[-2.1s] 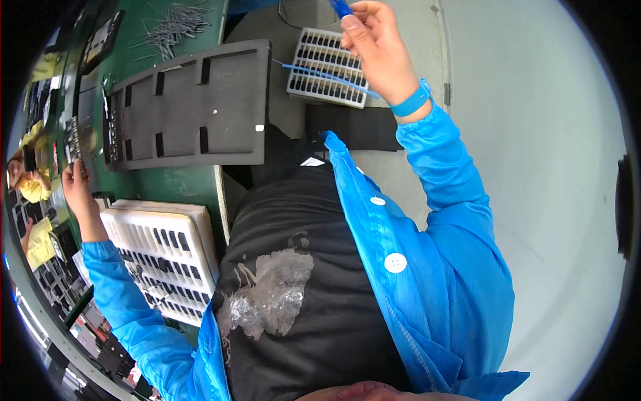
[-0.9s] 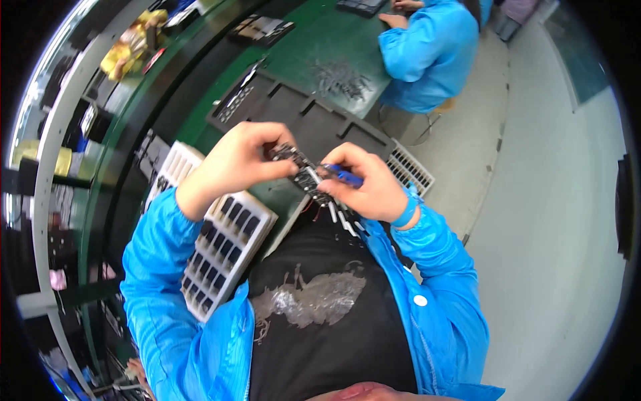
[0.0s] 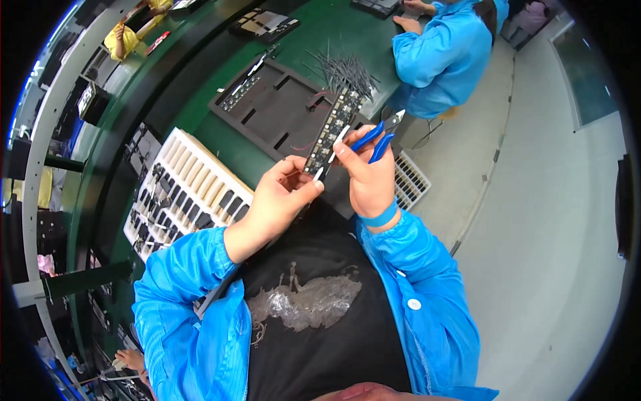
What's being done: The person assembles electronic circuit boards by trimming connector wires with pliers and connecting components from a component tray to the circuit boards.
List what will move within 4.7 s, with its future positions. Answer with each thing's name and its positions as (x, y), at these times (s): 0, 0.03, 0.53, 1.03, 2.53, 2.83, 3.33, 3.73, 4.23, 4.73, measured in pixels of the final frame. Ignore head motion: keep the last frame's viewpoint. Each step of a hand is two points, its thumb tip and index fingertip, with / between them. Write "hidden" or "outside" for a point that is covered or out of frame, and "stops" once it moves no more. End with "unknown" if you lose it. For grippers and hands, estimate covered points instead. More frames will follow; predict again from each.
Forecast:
blue-handled cutting pliers: (382, 135) (380, 136) (413, 136) (392, 143) (346, 176) (346, 176) (348, 175) (349, 174) (354, 164) (385, 158)
circuit board panel with cables: (332, 133) (332, 133) (334, 153) (337, 121) (310, 128) (311, 129) (315, 125) (324, 126) (341, 105) (391, 97)
small circuit board with ribbon cables: hidden hidden hidden hidden hidden hidden hidden hidden (335, 150) (339, 90)
left hand: (317, 182)/(314, 168) (318, 179)/(314, 167) (300, 155)/(294, 152) (337, 177)/(331, 162) (322, 149)/(320, 145) (324, 153)/(323, 150) (326, 155)/(327, 151) (330, 152)/(331, 151) (337, 146)/(336, 148) (343, 91)/(341, 91)
right hand: (340, 146)/(358, 133) (339, 147)/(358, 134) (375, 150)/(390, 137) (355, 147)/(372, 138) (345, 182)/(345, 167) (345, 182)/(346, 172) (344, 180)/(344, 172) (342, 181)/(333, 185) (352, 169)/(333, 177) (376, 159)/(359, 158)

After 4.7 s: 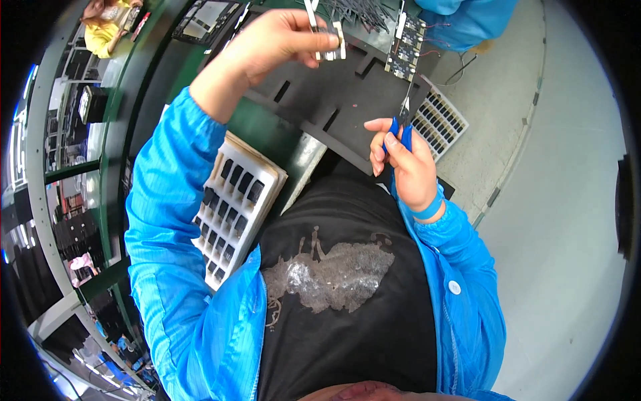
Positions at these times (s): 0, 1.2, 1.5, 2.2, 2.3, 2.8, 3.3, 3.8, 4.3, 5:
blue-handled cutting pliers: (402, 128) (388, 134) (385, 135) (378, 137) (383, 130) (377, 128) (374, 129) (371, 132) (369, 130) (417, 132)
circuit board panel with cables: (405, 47) (384, 58) (379, 61) (347, 68) (349, 72) (348, 81) (347, 81) (344, 84) (356, 65) (436, 71)
small circuit board with ribbon cables: (330, 45) (327, 92) (323, 92) hidden hidden hidden hidden hidden hidden hidden
small circuit board with ribbon cables: hidden hidden hidden hidden hidden hidden hidden hidden (347, 106) (320, 90)
left hand: (335, 47)/(336, 45) (330, 98)/(318, 90) (324, 91)/(311, 86) (357, 88)/(357, 80) (356, 95)/(357, 85) (354, 107)/(353, 95) (356, 105)/(351, 99) (348, 103)/(348, 101) (348, 100)/(354, 99) (325, 91)/(311, 91)

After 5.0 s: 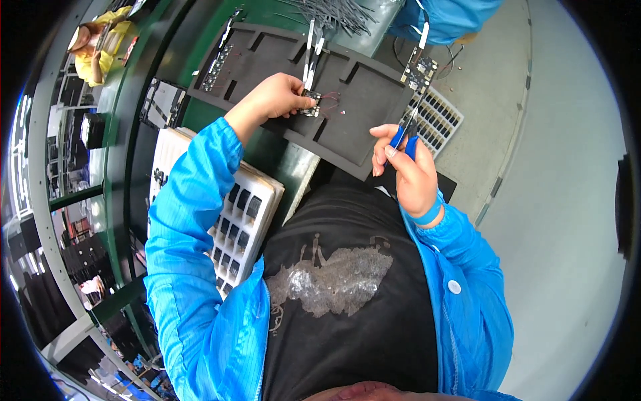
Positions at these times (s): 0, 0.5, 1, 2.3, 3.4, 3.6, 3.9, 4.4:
blue-handled cutting pliers: (407, 135) (400, 135) (399, 136) (374, 132) stops
circuit board panel with cables: (419, 72) (411, 72) (410, 72) (373, 66) (371, 73) stops
small circuit board with ribbon cables: (311, 103) (314, 76) (302, 104) (149, 214) (156, 210) (151, 207) (129, 201) (117, 186)
left hand: (315, 103)/(302, 105) (318, 80)/(302, 82) (301, 108)/(282, 106) (156, 216)/(154, 210) (156, 209)/(158, 211) (152, 208)/(152, 209) (129, 200)/(129, 195) (111, 187)/(114, 181)
right hand: (390, 149)/(375, 133) (384, 147)/(370, 133) (386, 148)/(374, 130) (365, 139)/(349, 125) (361, 143)/(348, 132) stops

